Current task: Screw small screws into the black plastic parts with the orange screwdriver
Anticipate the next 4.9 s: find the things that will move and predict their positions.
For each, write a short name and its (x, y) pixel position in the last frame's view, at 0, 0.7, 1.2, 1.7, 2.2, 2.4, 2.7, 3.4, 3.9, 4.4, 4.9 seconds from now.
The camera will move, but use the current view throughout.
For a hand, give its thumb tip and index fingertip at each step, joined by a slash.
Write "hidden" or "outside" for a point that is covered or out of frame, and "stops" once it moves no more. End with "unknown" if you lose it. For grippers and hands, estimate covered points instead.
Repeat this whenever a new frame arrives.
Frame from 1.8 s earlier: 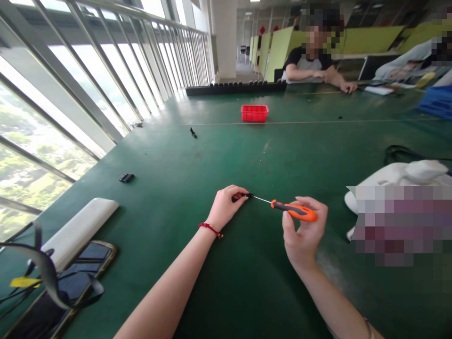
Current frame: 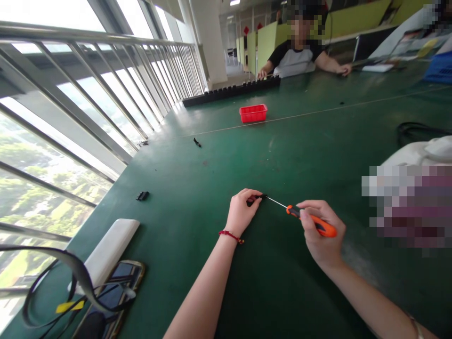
right hand: (299, 211)/(299, 206) (298, 213)/(301, 206) (297, 215)/(299, 208) (301, 213)/(304, 206) (300, 213)/(308, 201) (299, 211)/(300, 207) (299, 211)/(306, 200) (301, 213)/(308, 198) (299, 211)/(300, 205) (301, 215)/(311, 198) (299, 213)/(302, 203)

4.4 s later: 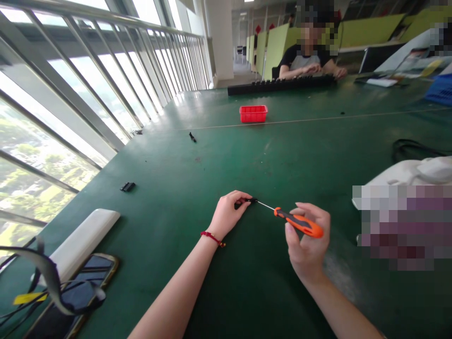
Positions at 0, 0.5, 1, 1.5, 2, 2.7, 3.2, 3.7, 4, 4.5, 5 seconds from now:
orange and black screwdriver: (290, 218) (288, 226) (287, 225) (291, 220) (287, 225) (287, 226) (288, 219) (287, 227) (289, 222) (285, 227) (286, 219)
right hand: (285, 224)/(296, 208) (284, 222)/(288, 212) (284, 221)/(287, 213) (286, 220)/(294, 209) (283, 220)/(284, 215) (281, 221)/(280, 216) (282, 221)/(291, 208) (280, 221)/(287, 209) (281, 223)/(290, 208) (279, 222)/(283, 210) (281, 222)/(290, 209)

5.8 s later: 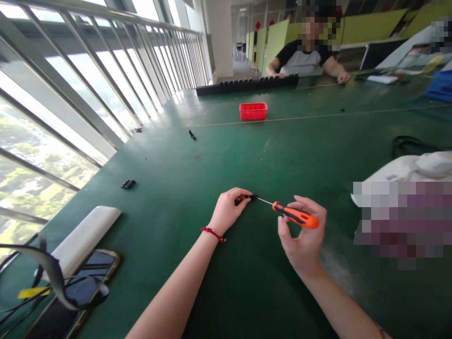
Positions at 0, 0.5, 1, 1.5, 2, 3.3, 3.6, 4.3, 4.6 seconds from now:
orange and black screwdriver: (287, 212) (285, 222) (287, 223) (282, 224) (281, 224) (280, 217) (280, 221) (277, 208) (275, 209)
right hand: (280, 218)/(296, 199) (277, 217)/(281, 207) (284, 219)/(281, 220) (278, 221)/(276, 225) (275, 222)/(278, 212) (275, 224)/(286, 205) (275, 222)/(284, 205) (272, 209)/(273, 206) (267, 213)/(269, 206)

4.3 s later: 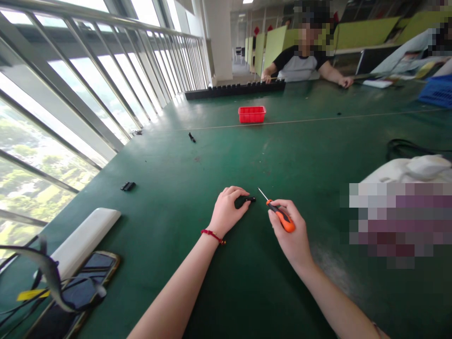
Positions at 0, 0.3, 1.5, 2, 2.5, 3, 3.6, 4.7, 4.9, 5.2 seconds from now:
orange and black screwdriver: (275, 209) (273, 210) (270, 210) (271, 211) (273, 202) (266, 214) (286, 204) (277, 207) stops
left hand: (249, 201)/(250, 198) (251, 201)/(251, 199) (251, 202)/(251, 203) (252, 202)/(251, 203) (332, 276)/(325, 223) outside/(344, 284) (268, 236)/(273, 232) (251, 202)/(252, 201) stops
right hand: (270, 211)/(271, 208) (266, 215)/(268, 208) (263, 218)/(264, 207) (263, 217)/(264, 207) (267, 211)/(263, 205) (261, 222)/(256, 217) (277, 209)/(274, 204) (270, 213)/(266, 208) stops

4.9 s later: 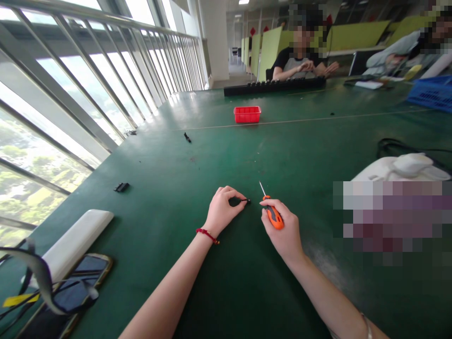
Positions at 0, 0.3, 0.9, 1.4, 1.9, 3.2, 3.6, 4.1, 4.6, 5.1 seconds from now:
small black plastic part: (245, 201) (245, 201) (247, 201) (248, 204) (251, 209) (163, 195) (159, 198) stops
left hand: (245, 200)/(246, 201) (245, 201)/(246, 202) (247, 202)/(246, 201) (247, 204)/(247, 204) (250, 211)/(249, 210) (165, 199)/(165, 199) (154, 199)/(151, 198) (159, 199)/(155, 199) stops
right hand: (264, 212)/(260, 207) (263, 212)/(260, 207) (263, 212)/(259, 206) (258, 211)/(256, 205) (255, 214)/(252, 210) (262, 209)/(260, 205) stops

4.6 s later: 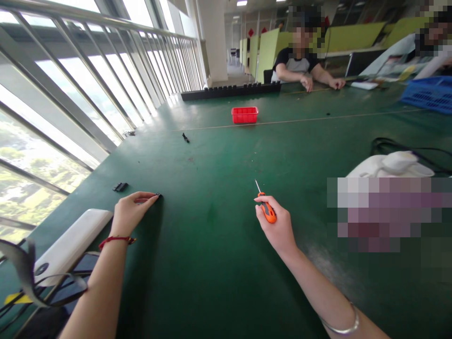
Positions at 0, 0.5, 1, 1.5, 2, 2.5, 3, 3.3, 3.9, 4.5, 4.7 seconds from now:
orange and black screwdriver: (265, 202) (264, 203) (264, 202) (264, 202) (268, 206) (264, 213) (262, 213) (262, 212) (262, 215) (264, 211) (264, 217)
small black plastic part: (157, 196) (158, 196) (159, 196) (167, 196) (232, 190) (235, 194) stops
left hand: (159, 198)/(155, 198) (159, 198)/(155, 198) (160, 197)/(158, 197) (172, 198)/(169, 197) (233, 194)/(236, 192) (235, 197)/(239, 194) stops
right hand: (257, 208)/(255, 204) (257, 208)/(254, 205) (256, 208)/(254, 205) (256, 206)/(253, 199) (264, 209)/(265, 206) (260, 213)/(260, 213) (259, 214)/(258, 213) (260, 213)/(259, 212) (259, 215)/(259, 212) (262, 215)/(269, 204) (262, 216)/(264, 206)

